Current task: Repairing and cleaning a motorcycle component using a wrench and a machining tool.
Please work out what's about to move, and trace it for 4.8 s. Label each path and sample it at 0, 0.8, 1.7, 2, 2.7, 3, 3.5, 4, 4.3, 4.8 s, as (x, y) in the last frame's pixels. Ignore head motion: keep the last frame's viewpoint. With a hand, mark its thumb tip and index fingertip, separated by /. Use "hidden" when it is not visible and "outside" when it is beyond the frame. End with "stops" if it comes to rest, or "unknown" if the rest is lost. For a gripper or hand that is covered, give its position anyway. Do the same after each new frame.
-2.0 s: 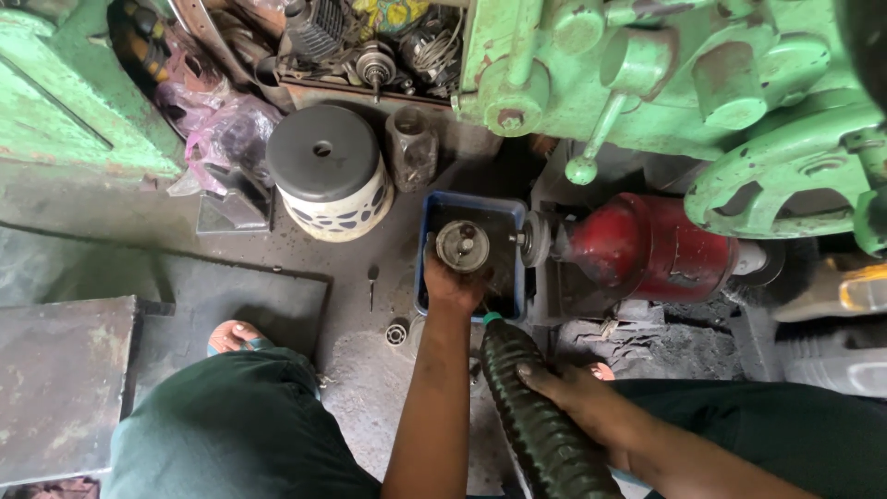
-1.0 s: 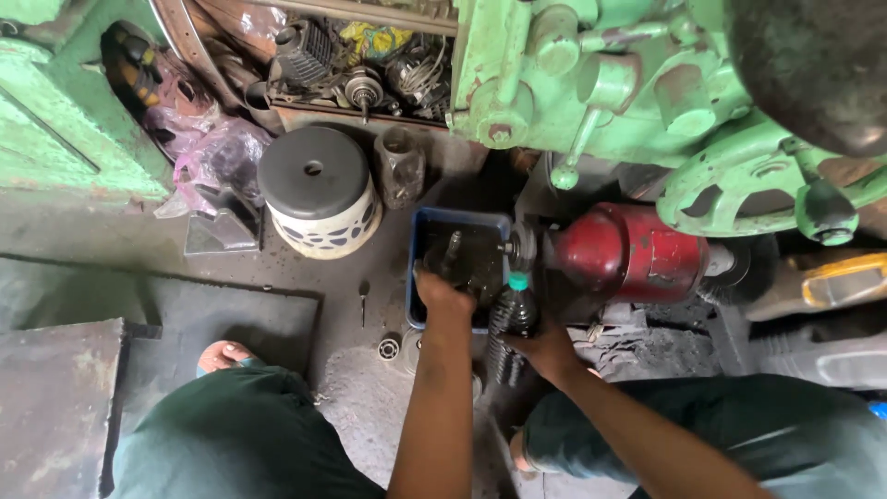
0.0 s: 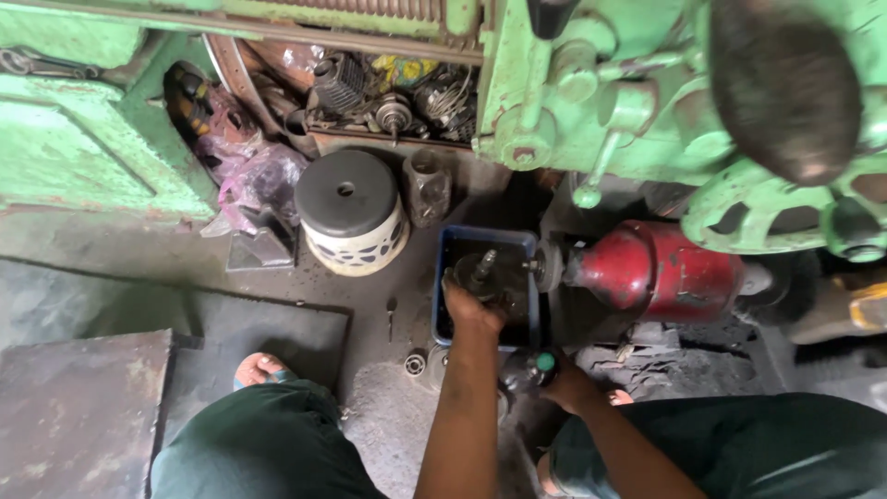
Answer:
round metal crankshaft half: (477, 276) (488, 280) (504, 280) (496, 411) hidden hidden hidden (419, 403) stops
left hand: (444, 275)/(471, 255) (419, 275)/(481, 250) (427, 255)/(473, 247) (423, 262)/(451, 257) (216, 458)/(246, 441) (431, 253)/(461, 254) (403, 257)/(438, 250) (408, 257)/(444, 251) (397, 258)/(439, 245) (382, 292)/(399, 297)
right hand: (534, 390)/(543, 347) (509, 256)/(512, 253) (521, 268)/(522, 257) (510, 403)/(509, 394) (504, 399)/(510, 401) (478, 376)/(485, 380) (457, 357)/(463, 357) (446, 355)/(444, 346) (449, 363)/(457, 359) (460, 333)/(465, 332)

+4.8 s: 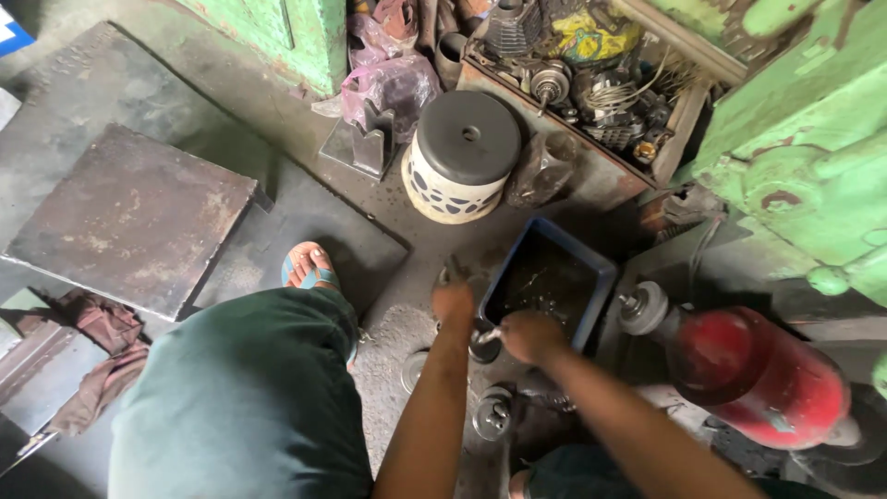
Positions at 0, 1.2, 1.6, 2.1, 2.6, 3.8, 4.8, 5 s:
ribbed plastic bottle with green cap: (546, 391) (546, 391) (546, 391) (546, 391) (546, 391) (546, 391) (546, 391) (563, 400)
round metal crankshaft half: (484, 341) (510, 271) (514, 268) (513, 264) (558, 283) (580, 288) (572, 290) (570, 285)
thin bent metal wire: hidden hidden hidden hidden (686, 290) (720, 296) (641, 275) (643, 258)
left hand: (454, 254)/(463, 266) (469, 263)/(505, 255) (477, 252)/(511, 246) (478, 256)/(506, 244) (521, 262)/(562, 259) (549, 261)/(590, 266) (539, 265)/(579, 265) (535, 262)/(577, 265)
right hand: (504, 330)/(508, 332) (563, 341)/(568, 340) (520, 313)/(519, 294) (560, 293)/(562, 297) (806, 325)/(779, 302) (852, 322)/(824, 308) (623, 428)/(632, 408) (566, 426)/(584, 392)

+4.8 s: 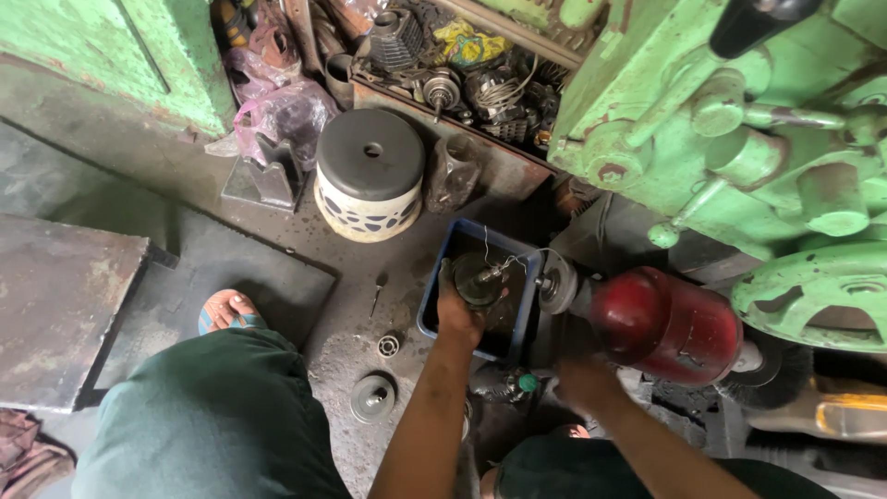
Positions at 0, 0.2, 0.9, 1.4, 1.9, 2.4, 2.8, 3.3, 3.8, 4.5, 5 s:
ribbed plastic bottle with green cap: (502, 384) (500, 380) (427, 335) (413, 342) (490, 337) (567, 413) (576, 422) (581, 423) (580, 426) (561, 396) (524, 350)
round metal crankshaft half: (478, 279) (476, 274) (477, 275) (475, 282) (460, 253) (508, 279) stops
thin bent metal wire: (534, 254) (533, 238) (543, 242) (539, 267) (522, 214) (545, 282) (555, 296) (552, 306) (551, 306) (543, 261) (554, 241)
left hand: (444, 261)/(481, 255) (440, 259)/(480, 255) (438, 257)/(469, 255) (441, 264)/(457, 262) (428, 250)/(462, 244) (475, 255)/(514, 259) (482, 252)/(522, 259) (480, 251)/(512, 254) (480, 250)/(518, 256) (479, 252)/(518, 255) (473, 258)/(515, 253)
right hand: (549, 393)/(554, 373) (502, 403)/(516, 368) (449, 322)/(470, 303) (475, 281)/(462, 270) (493, 319)/(485, 326) (591, 393)/(559, 409) (611, 396)/(568, 417) (619, 401)/(571, 423) (612, 399)/(568, 420) (567, 392)/(559, 389) (501, 365)/(516, 349)

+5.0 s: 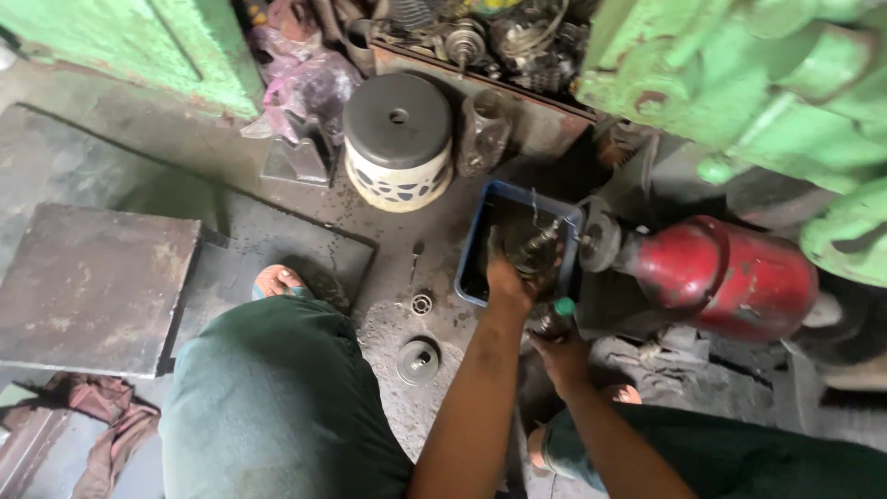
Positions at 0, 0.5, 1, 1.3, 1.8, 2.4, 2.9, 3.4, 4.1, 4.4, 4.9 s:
ribbed plastic bottle with green cap: (552, 323) (542, 346) (523, 413) stops
round metal crankshaft half: (534, 249) (531, 245) (532, 249) (532, 254) (528, 255) (530, 251) (526, 260) (527, 258) (525, 257) (521, 258) (521, 269)
thin bent metal wire: (577, 208) (579, 200) (569, 225) (577, 230) (595, 216) (603, 196) (602, 206) (594, 204) (598, 202) (581, 209) (595, 212)
left hand: (491, 232)/(535, 224) (492, 228)/(530, 220) (495, 233)/(540, 228) (493, 229)/(537, 224) (492, 229)/(540, 227) (494, 232)/(543, 232) (492, 237)/(539, 238) (491, 232)/(537, 236) (490, 233)/(536, 237) (482, 234)/(529, 240) (486, 240)/(526, 243)
right hand: (528, 340)/(544, 323) (554, 359)/(559, 349) (579, 220)/(576, 208) (596, 222)/(595, 214) (601, 225)/(591, 217) (622, 204)/(607, 206) (611, 204)/(599, 204) (605, 201)/(594, 202) (601, 203)/(589, 205) (586, 219)/(578, 221) (581, 228)/(574, 230)

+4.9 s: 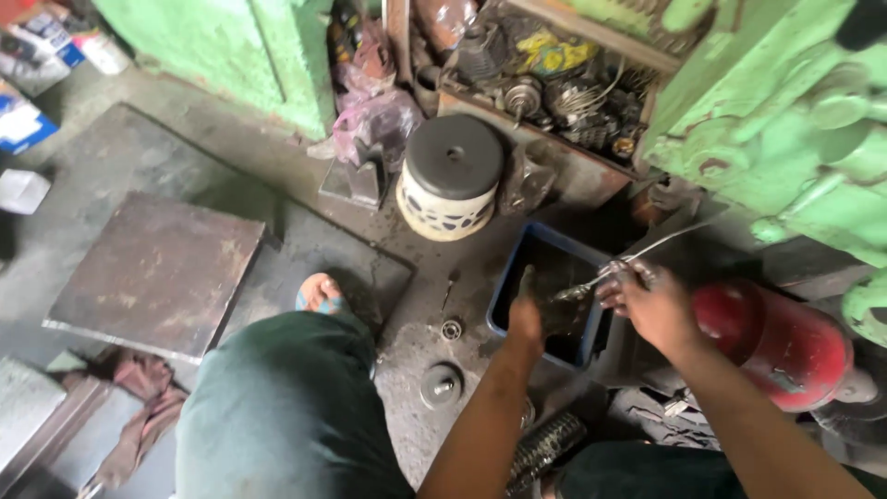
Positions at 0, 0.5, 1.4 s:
round metal crankshaft half: (559, 301) (535, 294) (585, 267)
thin bent metal wire: (640, 254) (622, 242) (576, 347)
left hand: (527, 267)/(566, 276) (506, 269)/(538, 272) (519, 238)/(595, 255)
right hand: (624, 268)/(616, 269) (643, 245)/(633, 238) (627, 226)/(609, 254)

